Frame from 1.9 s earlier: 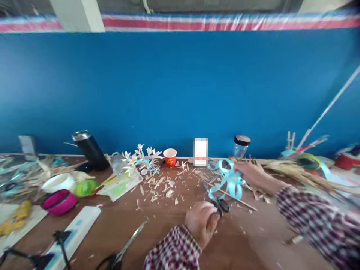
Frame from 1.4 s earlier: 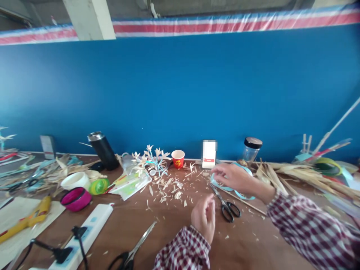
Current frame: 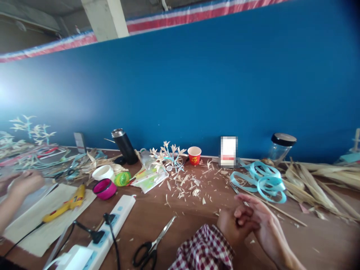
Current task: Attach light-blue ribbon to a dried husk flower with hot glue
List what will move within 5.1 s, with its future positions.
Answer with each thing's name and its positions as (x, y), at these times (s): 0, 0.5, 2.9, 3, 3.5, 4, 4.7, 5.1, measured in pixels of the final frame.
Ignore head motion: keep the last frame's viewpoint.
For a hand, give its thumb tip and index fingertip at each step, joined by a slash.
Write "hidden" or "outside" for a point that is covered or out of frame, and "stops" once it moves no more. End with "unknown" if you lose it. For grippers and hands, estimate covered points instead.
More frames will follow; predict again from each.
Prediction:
left hand: (257, 225)/(258, 224) (229, 200)/(230, 190) (224, 192)/(219, 186) (224, 192)/(221, 187) (228, 195)/(230, 190) (208, 187)/(220, 184) (218, 190)/(218, 188) (226, 193)/(212, 183)
right hand: (266, 213)/(239, 197) (295, 201)/(274, 187) unknown

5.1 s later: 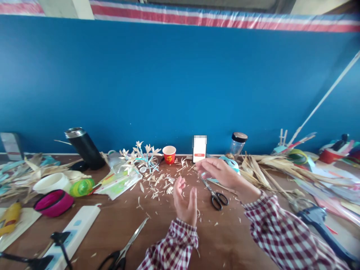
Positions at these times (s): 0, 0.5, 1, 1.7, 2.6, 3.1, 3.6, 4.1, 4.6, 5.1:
left hand: (194, 186)/(183, 179) (190, 186)/(189, 186) (188, 187)/(189, 183) (208, 193)/(203, 187) (192, 190)/(186, 176) (183, 189)/(186, 179) (198, 191)/(178, 176) (200, 190)/(199, 190) (199, 192)/(193, 179) (191, 187)/(183, 177)
right hand: (204, 163)/(196, 167) (203, 182)/(191, 188) (255, 143)/(256, 144) (203, 160)/(187, 164) (204, 189)/(201, 171) (217, 165)/(215, 169) (206, 176)/(191, 179) (219, 170)/(214, 172) (208, 188)/(198, 181) (210, 171)/(214, 174)

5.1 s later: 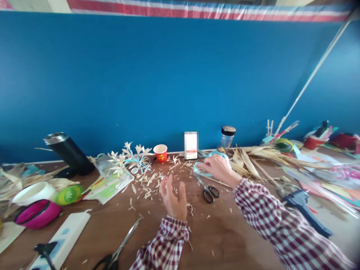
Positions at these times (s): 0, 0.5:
left hand: (182, 184)/(173, 174) (177, 188)/(185, 186)
right hand: (200, 166)/(205, 169) (202, 171)/(195, 159)

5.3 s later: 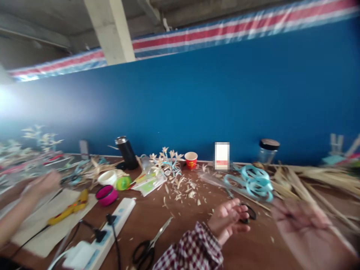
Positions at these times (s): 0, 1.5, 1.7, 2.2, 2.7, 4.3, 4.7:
bundle of thin silvery wires: (219, 185) (240, 178) (265, 158) (270, 177) (242, 175) hidden outside
left hand: (239, 212)/(242, 202) (225, 194)/(226, 188) (216, 186)/(217, 184) (231, 202)/(234, 208) (240, 212)/(238, 205) (233, 202)/(228, 200) (233, 202)/(229, 201)
right hand: (308, 215)/(314, 235) (236, 220)/(238, 229) (251, 203)/(250, 210) (255, 219)/(252, 221) (250, 221)/(253, 233) unknown

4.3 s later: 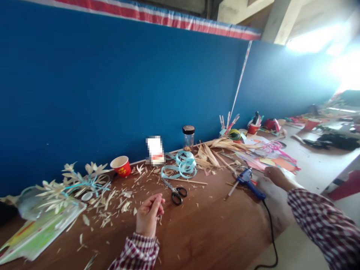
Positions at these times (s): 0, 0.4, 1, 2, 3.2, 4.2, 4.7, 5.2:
bundle of thin silvery wires: hidden (253, 158) (247, 179) stops
left hand: (162, 197)/(161, 195) (162, 197)/(161, 196) (168, 201)/(168, 201) (150, 198)/(155, 193) (162, 204)/(167, 199) (162, 203)/(167, 198) (157, 200)/(161, 195) (158, 200)/(163, 197)

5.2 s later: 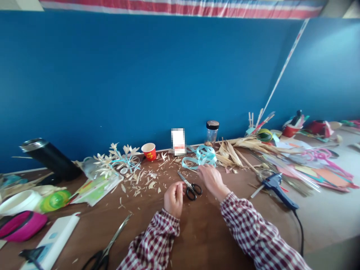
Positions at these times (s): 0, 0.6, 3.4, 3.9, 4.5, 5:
light-blue ribbon: (202, 157) (202, 157) (192, 166) (190, 165) (191, 166) (185, 170)
left hand: (180, 184)/(184, 183) (182, 186)/(186, 184) (177, 183)/(176, 179) (179, 184)/(179, 181) stops
right hand: (200, 172)/(199, 172) (192, 168)/(191, 166) (210, 158)/(213, 154) (208, 158)/(208, 159) (208, 155)/(208, 157) (183, 181)/(180, 178)

